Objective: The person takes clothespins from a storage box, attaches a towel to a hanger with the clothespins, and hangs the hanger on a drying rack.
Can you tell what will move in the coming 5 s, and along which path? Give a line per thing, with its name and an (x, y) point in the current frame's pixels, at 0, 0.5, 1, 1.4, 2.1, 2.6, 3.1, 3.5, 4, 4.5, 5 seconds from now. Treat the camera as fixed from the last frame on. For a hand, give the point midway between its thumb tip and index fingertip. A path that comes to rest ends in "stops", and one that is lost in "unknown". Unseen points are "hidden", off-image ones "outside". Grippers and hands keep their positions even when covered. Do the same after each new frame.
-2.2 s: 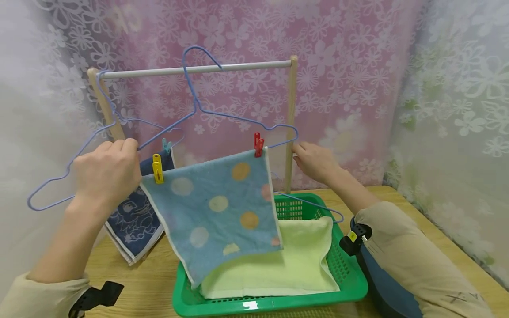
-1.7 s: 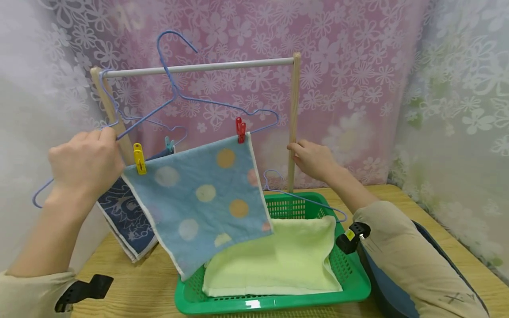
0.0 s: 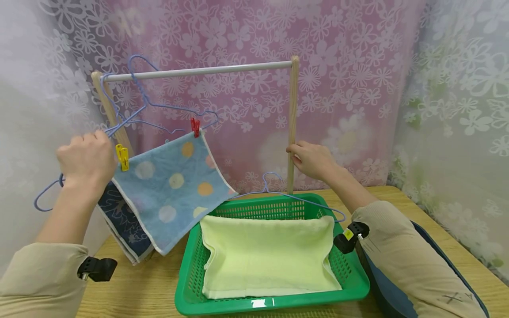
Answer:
left hand: (108, 149) (108, 153) (111, 159) (117, 164) (119, 159) (172, 165) (219, 181) (228, 190) (225, 204) (222, 199) (223, 196)
right hand: (294, 157) (294, 156) (294, 156) (294, 156) (295, 156) (302, 163) (328, 200) (335, 237) (336, 258) (340, 258) (343, 254)

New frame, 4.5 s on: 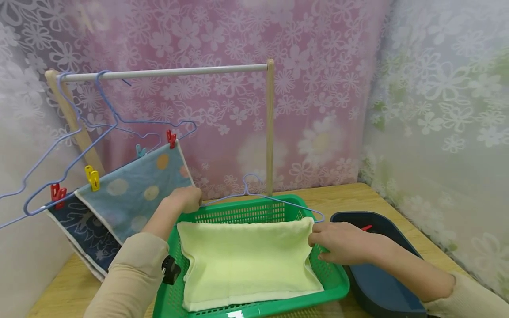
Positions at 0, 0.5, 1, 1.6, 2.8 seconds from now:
blue hanger with pale yellow towel: (247, 248) (249, 247) (249, 245) (247, 234) (239, 209)
left hand: (201, 204) (202, 202) (197, 198) (194, 193) (180, 182)
right hand: (320, 255) (323, 251) (325, 248) (323, 247) (334, 233)

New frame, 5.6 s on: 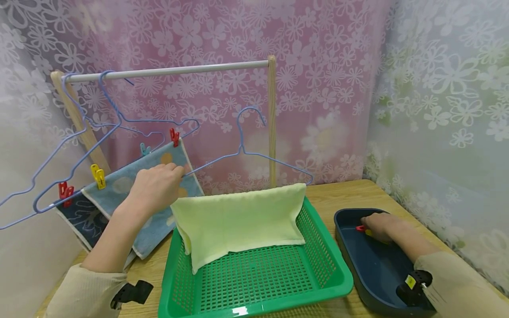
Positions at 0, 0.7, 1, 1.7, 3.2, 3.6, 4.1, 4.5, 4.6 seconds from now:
yellow clothespin: (369, 232) (368, 227) (367, 224) (361, 215) (341, 205) (339, 204) (318, 198) (292, 188) (289, 187)
right hand: (373, 232) (373, 227) (371, 225) (368, 218) (347, 208) (340, 207) (326, 200) (303, 190) (300, 190)

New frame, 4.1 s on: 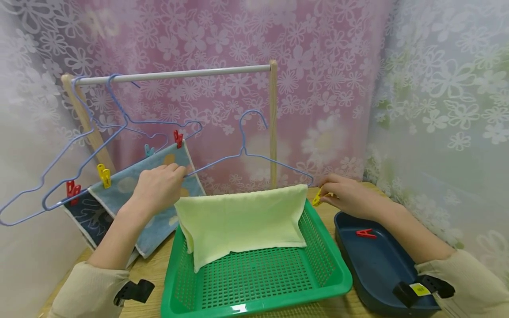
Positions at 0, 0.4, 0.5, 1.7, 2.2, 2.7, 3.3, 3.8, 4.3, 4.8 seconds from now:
blue hanger with pale yellow towel: (243, 211) (242, 210) (242, 210) (244, 210) (244, 212) (245, 219) (244, 221) (243, 225) stops
yellow clothespin: (318, 199) (293, 188) (289, 187) (250, 185) (231, 188) (213, 197) (202, 198) (195, 199) stops
right hand: (325, 201) (303, 190) (300, 190) (253, 188) (235, 190) (218, 196) (206, 195) (199, 196) stops

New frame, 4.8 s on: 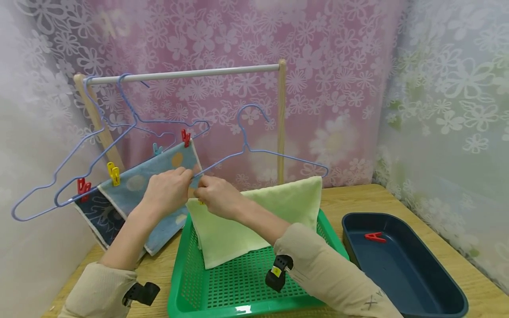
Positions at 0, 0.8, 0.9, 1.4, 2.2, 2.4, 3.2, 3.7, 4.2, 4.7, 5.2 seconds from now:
blue hanger with pale yellow towel: (247, 228) (248, 227) (248, 227) (249, 224) (251, 212) stops
right hand: (206, 198) (204, 199) (205, 199) (218, 206) (262, 197) (277, 197) (334, 193) (356, 193) (369, 197) (372, 207) (376, 213)

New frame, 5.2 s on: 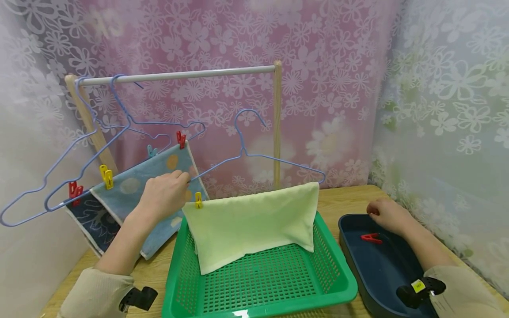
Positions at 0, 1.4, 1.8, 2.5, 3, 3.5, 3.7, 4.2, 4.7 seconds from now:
red clothespin: (371, 238) (369, 239) (369, 240) (366, 232) (368, 220) (363, 210) (359, 206) (351, 199) (348, 194)
right hand: (372, 214) (371, 239) (374, 239) (372, 234) (374, 222) (368, 211) (364, 209) (362, 203) (356, 198)

